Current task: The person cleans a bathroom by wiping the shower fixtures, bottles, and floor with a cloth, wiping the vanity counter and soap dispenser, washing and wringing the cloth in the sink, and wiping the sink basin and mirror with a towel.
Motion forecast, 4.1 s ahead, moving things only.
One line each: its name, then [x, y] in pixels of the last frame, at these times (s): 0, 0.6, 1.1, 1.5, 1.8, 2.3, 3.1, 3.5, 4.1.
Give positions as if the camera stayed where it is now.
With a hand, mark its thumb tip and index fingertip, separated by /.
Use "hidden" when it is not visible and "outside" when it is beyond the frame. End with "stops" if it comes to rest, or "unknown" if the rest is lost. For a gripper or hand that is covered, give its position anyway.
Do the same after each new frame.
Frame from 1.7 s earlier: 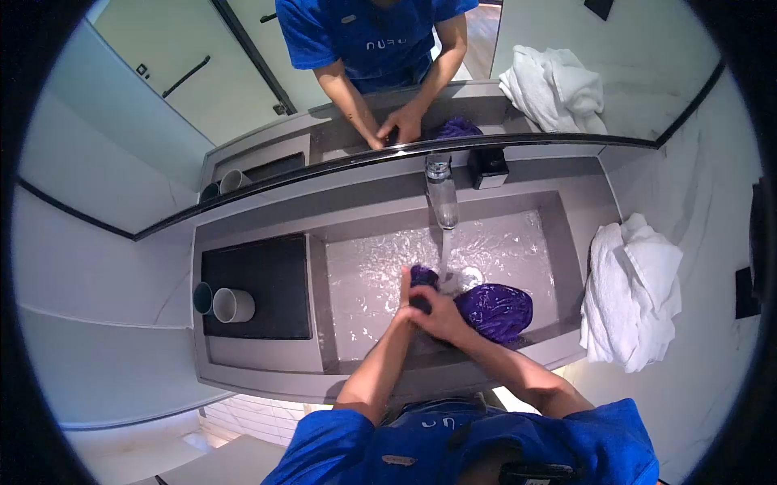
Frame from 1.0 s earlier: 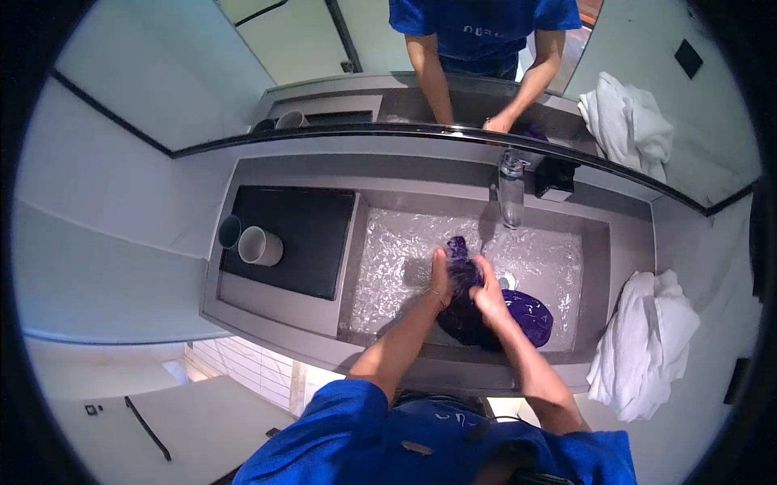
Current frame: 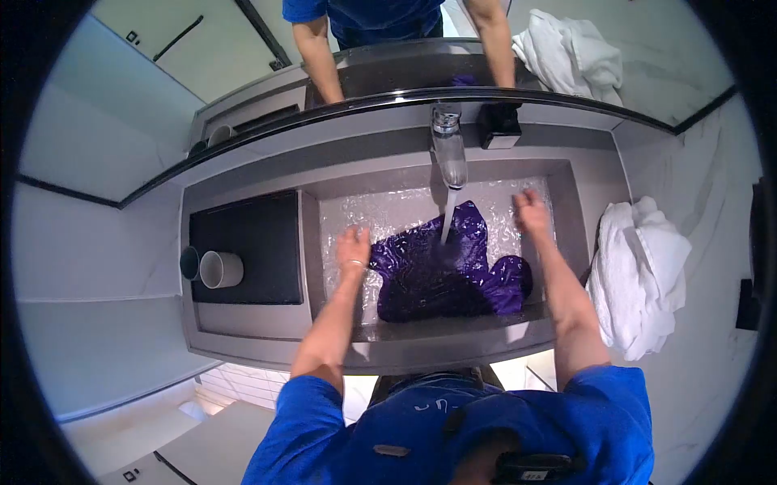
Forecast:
purple cloth: [447, 274] [467, 278] [452, 259] [561, 306] hidden [446, 249] [547, 236] [461, 249] [465, 263]
left hand: [372, 233]/[362, 228] [409, 257]/[399, 256] [372, 220]/[351, 219] unknown
right hand: [510, 199]/[514, 195] [501, 220]/[507, 215] [519, 196]/[526, 198] unknown

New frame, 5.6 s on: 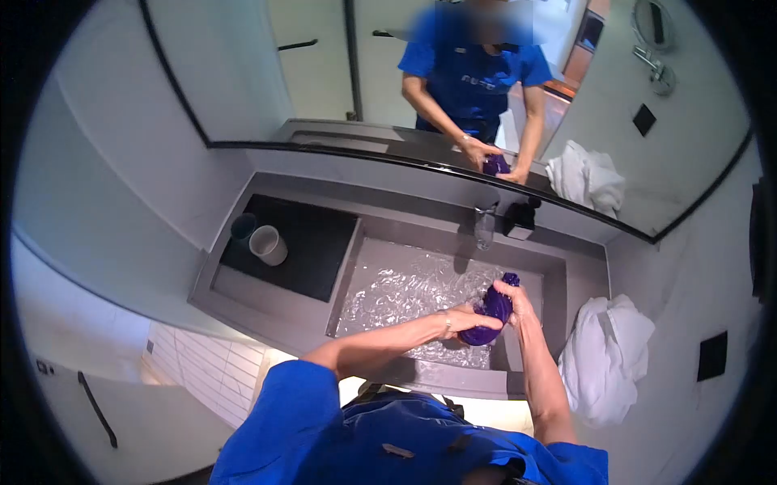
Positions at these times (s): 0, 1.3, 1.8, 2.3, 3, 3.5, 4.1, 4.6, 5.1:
purple cloth: [490, 313] [515, 285] [483, 313] [561, 379] [561, 337] [582, 253] [571, 299] [543, 380] [383, 362]
bundle of white towels: [606, 358] [606, 358] [606, 358] [606, 358] [606, 358] [613, 353] [609, 350] [611, 342] [621, 347]
left hand: [496, 324]/[492, 324] [527, 334]/[528, 329] [501, 351]/[504, 346] [463, 312]/[465, 302] [549, 322]/[554, 319] [584, 264]/[585, 234] [586, 316]/[593, 296] [542, 403]/[562, 383] [330, 361]/[341, 335]
right hand: [496, 283]/[495, 285] [507, 261]/[504, 278] [477, 302]/[478, 304] [592, 381]/[580, 377] [564, 383]/[577, 355] [581, 393]/[613, 371] [619, 369]/[636, 360] [628, 368]/[642, 360] [628, 362]/[648, 350]

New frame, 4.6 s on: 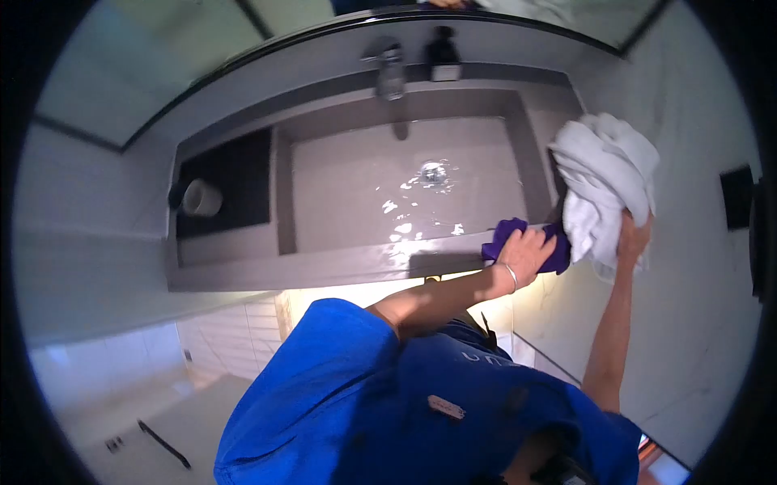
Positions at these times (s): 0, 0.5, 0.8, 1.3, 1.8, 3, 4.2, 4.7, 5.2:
purple cloth: [524, 245] [323, 267] [195, 280] [209, 256] [237, 288] [392, 285] [431, 292] [194, 273] [277, 233]
bundle of white towels: [605, 188] [619, 195] [618, 192] [617, 196] [615, 201] [618, 203] [623, 215] [617, 198] [598, 156]
left hand: [531, 274]/[549, 245] [277, 285]/[273, 253] [175, 289]/[160, 267] [225, 247]/[209, 227] [234, 292]/[229, 258] [397, 288]/[365, 287] [409, 290]/[427, 268] [202, 268]/[177, 273] [273, 234]/[281, 212]
right hand: [634, 220]/[650, 210] [632, 212]/[654, 195] [629, 206]/[651, 190] [628, 214]/[653, 202] [626, 211]/[649, 196] [618, 217]/[646, 201] [620, 221]/[648, 201] [625, 214]/[648, 194] [315, 247]/[325, 199]

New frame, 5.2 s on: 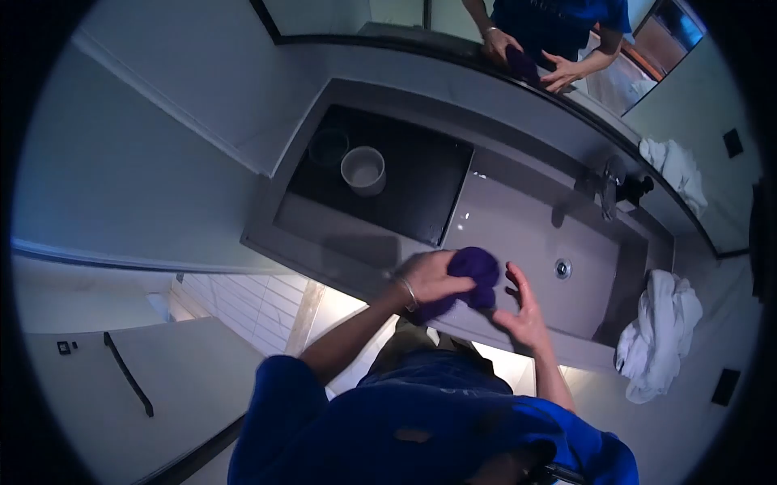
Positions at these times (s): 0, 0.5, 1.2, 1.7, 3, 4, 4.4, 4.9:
purple cloth: [464, 279] [438, 186] [325, 124] [298, 127] [495, 323] [598, 171] [608, 235] [685, 268]
left hand: [472, 284]/[466, 254] [397, 240]/[388, 221] [400, 237]/[384, 223] [402, 242]/[386, 230] [450, 239]/[441, 220] [604, 161]/[606, 169] [607, 228]/[606, 226] [667, 234]/[659, 206]
right hand: [500, 308]/[516, 266] [433, 206]/[442, 163] [334, 138]/[327, 106] [315, 144]/[286, 126] [504, 346]/[513, 312] [609, 164]/[610, 158] [622, 234]/[623, 211] [688, 267]/[689, 264]

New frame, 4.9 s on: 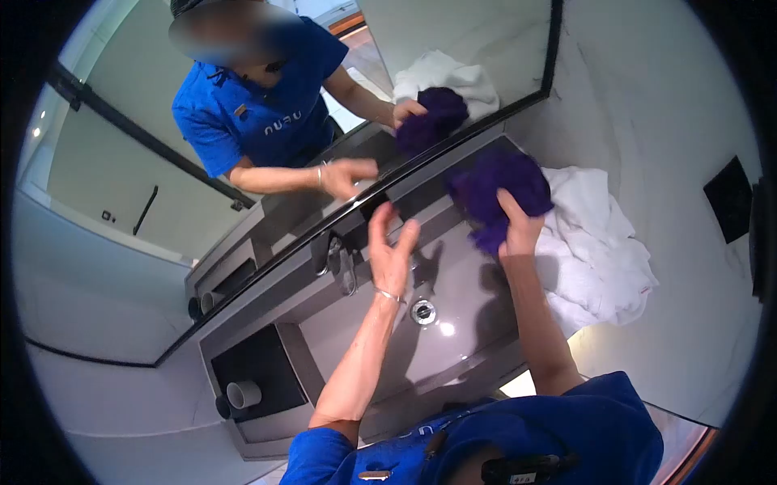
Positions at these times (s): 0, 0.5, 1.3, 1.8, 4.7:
purple cloth: [500, 196] [487, 170] [444, 246] [489, 278] hidden
black soap dispenser: [378, 212] [382, 215] [385, 256] [386, 215] [386, 215]
left hand: [413, 229]/[387, 210] [403, 207]/[360, 217] [407, 264]/[361, 242] [428, 279]/[412, 257] unknown
right hand: [499, 195]/[504, 181] [472, 156]/[500, 128] [449, 237]/[436, 231] [492, 283]/[500, 245] unknown

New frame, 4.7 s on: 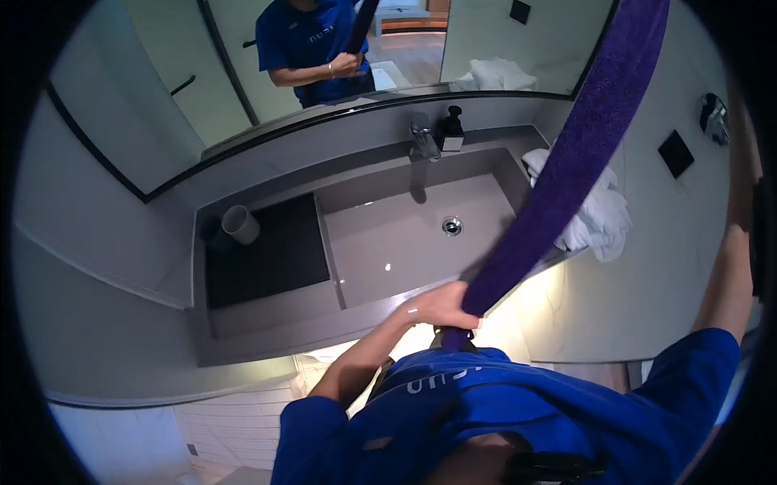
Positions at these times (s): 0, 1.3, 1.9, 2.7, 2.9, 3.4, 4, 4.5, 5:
purple cloth: hidden [435, 266] [434, 244] [461, 239] [461, 236] [457, 235] [455, 221] [451, 211] [470, 220]

